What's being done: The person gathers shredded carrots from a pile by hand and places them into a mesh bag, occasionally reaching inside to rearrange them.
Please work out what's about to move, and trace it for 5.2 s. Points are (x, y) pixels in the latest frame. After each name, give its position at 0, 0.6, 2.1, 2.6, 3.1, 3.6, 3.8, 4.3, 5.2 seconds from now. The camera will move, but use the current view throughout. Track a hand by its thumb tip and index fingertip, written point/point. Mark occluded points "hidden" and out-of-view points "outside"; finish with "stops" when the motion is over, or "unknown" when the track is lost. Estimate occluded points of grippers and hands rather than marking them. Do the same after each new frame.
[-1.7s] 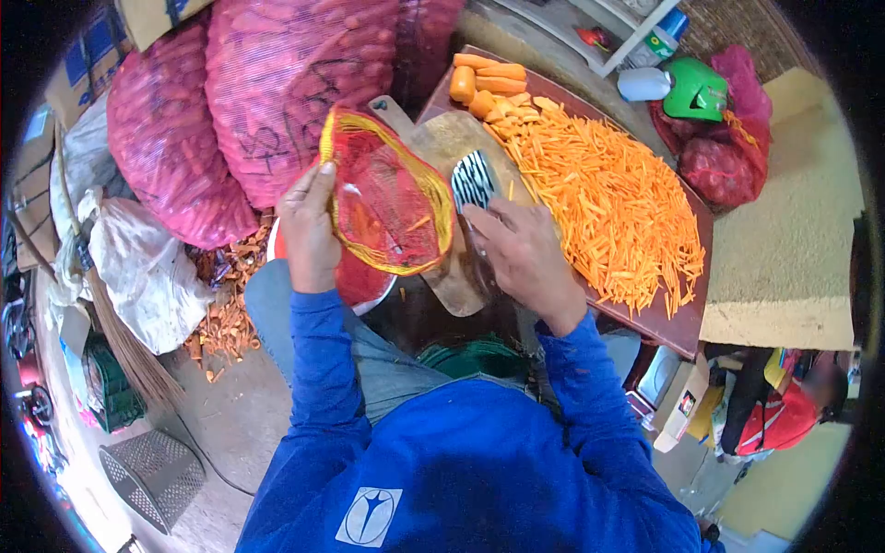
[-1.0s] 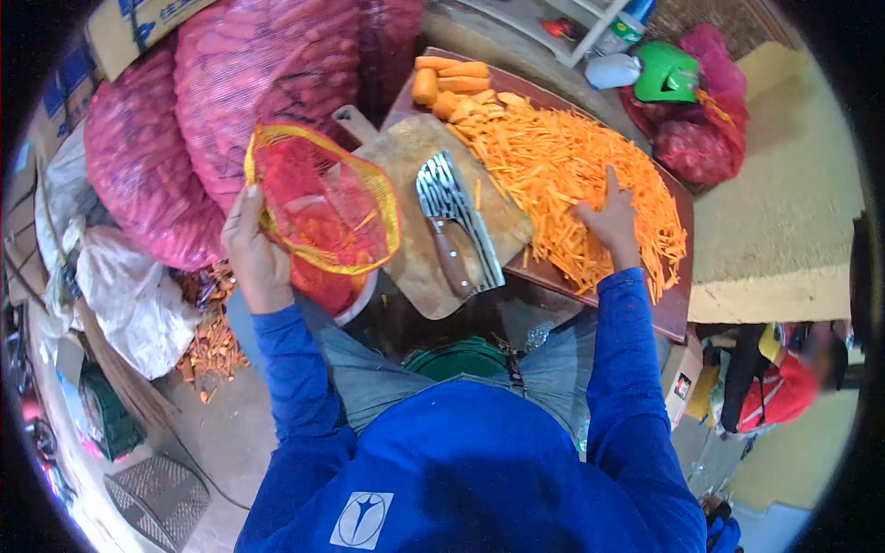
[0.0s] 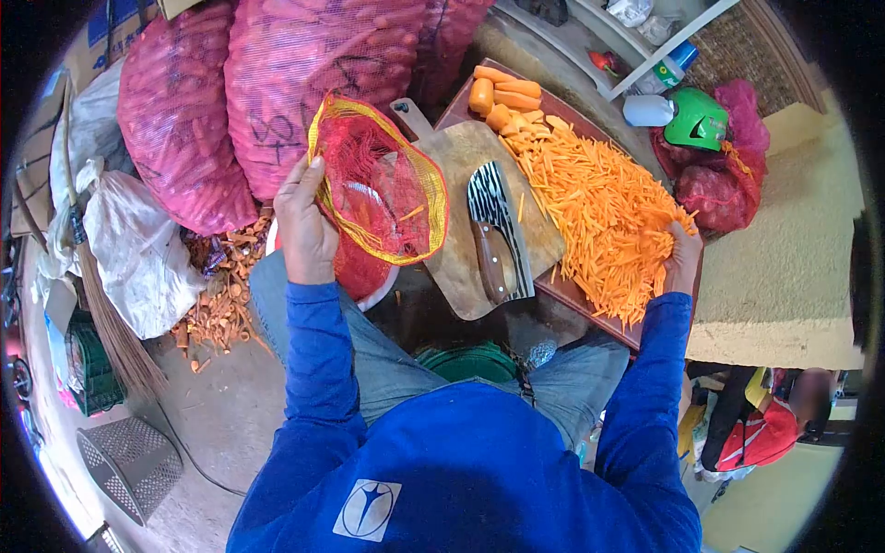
red mesh bag with yellow rim: (378, 184) (376, 185) (357, 186) (358, 183) (353, 187) (355, 186) (357, 184) (361, 184) (351, 190)
handful of shredded carrots: (661, 229) (545, 160) hidden hidden hidden hidden hidden hidden hidden
left hand: (313, 162)/(320, 147) (316, 160)/(325, 147) (297, 164)/(303, 151) (300, 160)/(304, 149) (292, 164)/(298, 153) (297, 162)/(304, 152) (304, 159)/(309, 150) (308, 158)/(311, 150) (290, 166)/(295, 156)
right hand: (671, 222)/(676, 210) (547, 153)/(548, 118) (652, 214)/(669, 207) (635, 226)/(653, 216) (671, 227)/(670, 235) (657, 170)/(654, 173) (647, 182)/(650, 201) (651, 209)/(659, 200) (681, 220)/(686, 205)

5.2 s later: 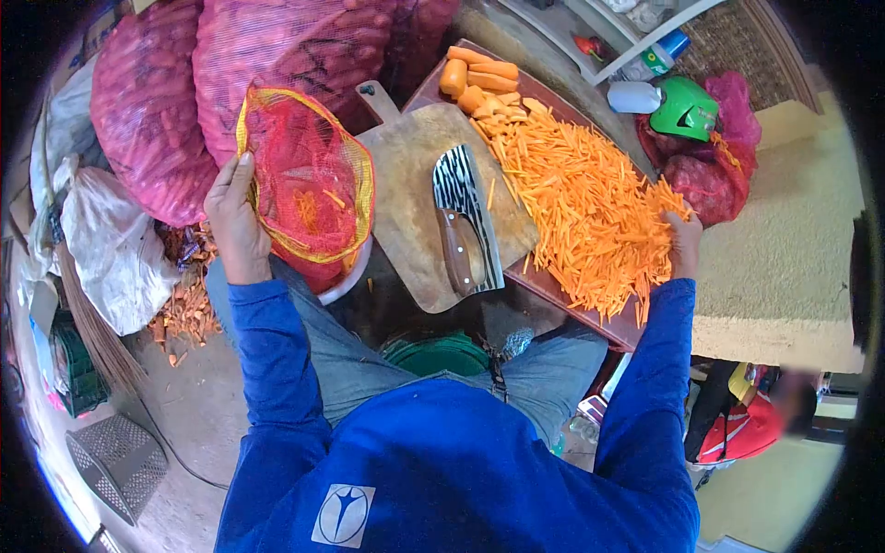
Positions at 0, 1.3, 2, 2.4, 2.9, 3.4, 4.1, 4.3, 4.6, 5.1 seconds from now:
red mesh bag with yellow rim: (307, 180) (280, 160) (303, 175) (300, 175) (297, 175) (304, 175) (302, 169) (299, 170) stops
handful of shredded carrots: (661, 210) (278, 194) hidden hidden hidden hidden hidden hidden hidden hidden
left hand: (244, 157)/(250, 147) (222, 163)/(228, 150) (238, 156)/(245, 143) (236, 158)/(242, 146) (234, 162)/(240, 149) (245, 156)/(252, 142) stops
right hand: (665, 210)/(671, 195) (286, 191)/(280, 166) (403, 240)/(401, 223) (405, 239)/(407, 235) (458, 160)/(468, 163) (503, 201)/(512, 203) (343, 177)/(334, 171) (343, 190)/(349, 187) (343, 186)/(342, 177) (304, 159)/(309, 155)

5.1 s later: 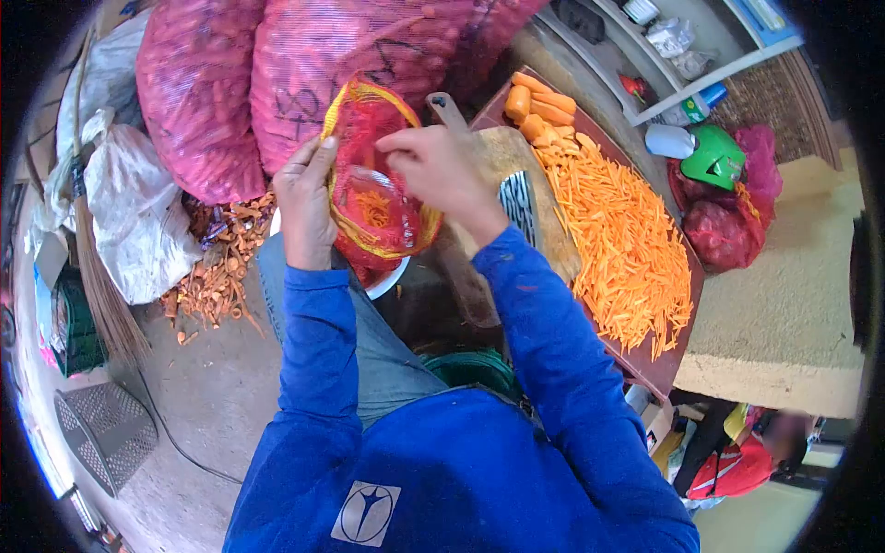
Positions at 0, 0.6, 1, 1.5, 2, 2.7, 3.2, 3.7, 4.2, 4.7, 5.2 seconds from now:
red mesh bag with yellow rim: (373, 173) (375, 178) (384, 176) (384, 177) (384, 177) (372, 172) (395, 170) (394, 172) (387, 167) (390, 171) (385, 177)
left hand: (325, 143)/(331, 133) (319, 141)/(327, 133) (340, 140)/(345, 133) (339, 141)/(346, 135) (341, 141)/(348, 133) (338, 140)/(338, 131) (368, 134)/(373, 131) (368, 135)/(370, 130) (368, 136)/(369, 131) (362, 138)/(367, 135) (344, 142)/(353, 137)
right hand: (386, 159)/(389, 156) (638, 280)/(656, 264) (602, 322)/(660, 310) (627, 302)/(671, 279) (652, 301)/(675, 274) (695, 294)/(694, 294) (692, 281)/(692, 287) (676, 245)/(678, 244) (676, 266)/(676, 259) (677, 270)/(678, 260) (696, 275)/(699, 265)

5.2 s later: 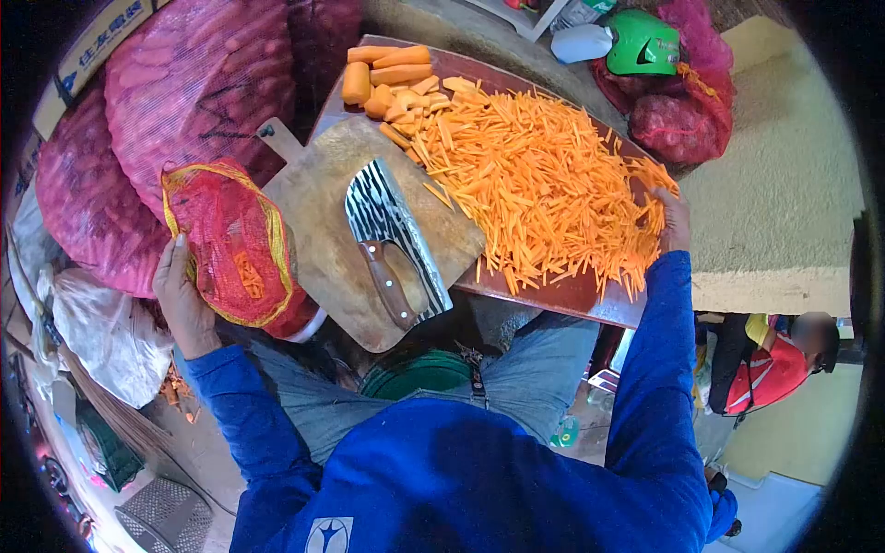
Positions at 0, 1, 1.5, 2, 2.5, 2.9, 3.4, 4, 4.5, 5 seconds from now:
red mesh bag with yellow rim: (230, 246) (225, 250) (210, 263) (206, 256) (208, 255) (208, 256) (215, 249) (221, 244) stops
handful of shredded carrots: (653, 194) (436, 160) (212, 255) hidden hidden hidden hidden hidden hidden hidden
left hand: (179, 240)/(187, 228) (179, 247)/(184, 233) (155, 255)/(159, 240) (149, 256)/(152, 238) (148, 258)/(154, 242) (151, 256)/(157, 241) (156, 251)/(164, 235) (165, 243)/(175, 226) stops
right hand: (655, 188)/(656, 174) (431, 138)/(424, 101) (192, 248)/(192, 222) (206, 265)/(195, 248) (248, 271)/(239, 270) (216, 249)/(206, 244) (542, 224)/(542, 205) (632, 205)/(629, 202) (608, 207)/(616, 190) (619, 215)/(629, 200)

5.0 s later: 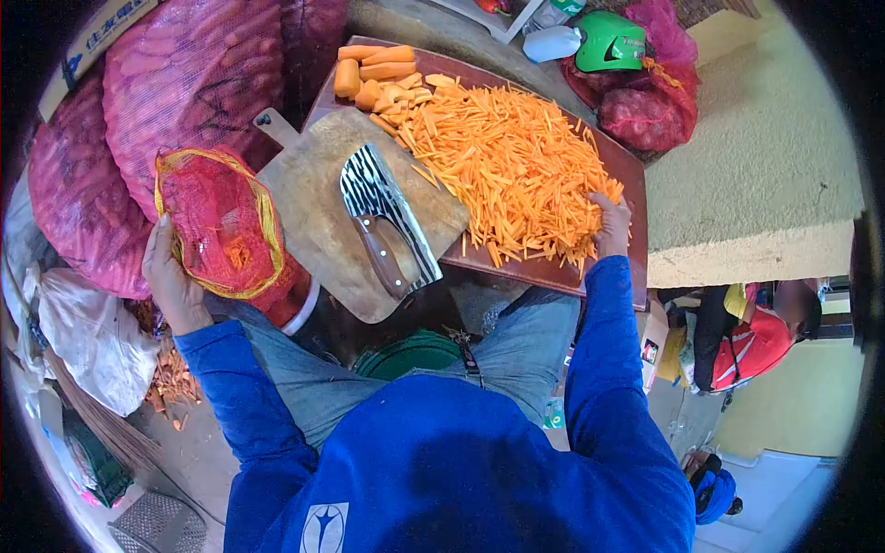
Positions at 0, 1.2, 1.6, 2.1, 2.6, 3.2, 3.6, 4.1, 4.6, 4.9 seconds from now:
red mesh bag with yellow rim: (220, 224) (217, 224) (205, 234) (195, 237) (201, 237) (202, 237) (206, 236) (217, 227) stops
handful of shredded carrots: (596, 202) (468, 131) (207, 216) hidden hidden hidden hidden hidden hidden hidden
left hand: (163, 221)/(170, 208) (164, 221)/(167, 208) (157, 226)/(162, 213) (144, 239)/(146, 226) (146, 238)/(150, 223) (146, 235)/(149, 222) (147, 237)/(153, 222) (161, 220)/(170, 206) stops
right hand: (591, 193)/(600, 179) (479, 148)/(474, 118) (198, 217)/(195, 187) (192, 249)/(189, 230) (246, 266)/(242, 262) (197, 206)/(188, 204) (338, 235)/(331, 220) (575, 269)/(608, 237) (588, 221)/(599, 191) (609, 202)/(609, 191)

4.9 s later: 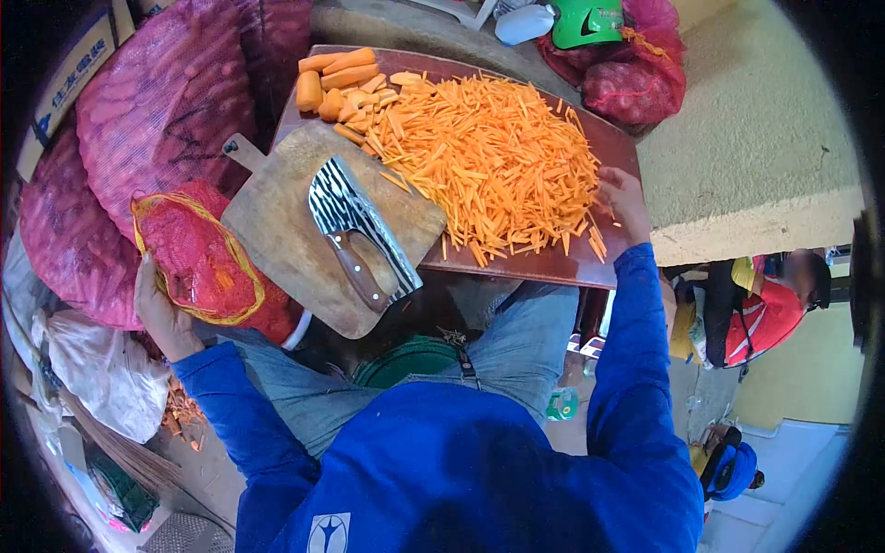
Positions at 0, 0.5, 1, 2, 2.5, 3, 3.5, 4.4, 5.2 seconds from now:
red mesh bag with yellow rim: (199, 259) (198, 260) (200, 259) (197, 264) (196, 266) (194, 265) (190, 268) (184, 288) (185, 278)
handful of shredded carrots: hidden hidden hidden (557, 163) (581, 166) (595, 157) (494, 114) (172, 270) (201, 278)
left hand: (147, 258)/(156, 242) (146, 260)/(154, 246) (149, 258)/(154, 246) (143, 268)/(148, 255) (141, 270)/(146, 257) (141, 270)/(146, 257) (144, 271)/(147, 258) (137, 280)/(138, 273) (136, 280)/(139, 270)
right hand: (599, 184)/(599, 172) (571, 145)/(570, 138) (544, 166)/(565, 143) (554, 168)/(557, 149) (581, 169)/(583, 150) (594, 164)/(598, 142) (491, 134)/(493, 94) (173, 287)/(167, 265) (186, 268)/(190, 261)

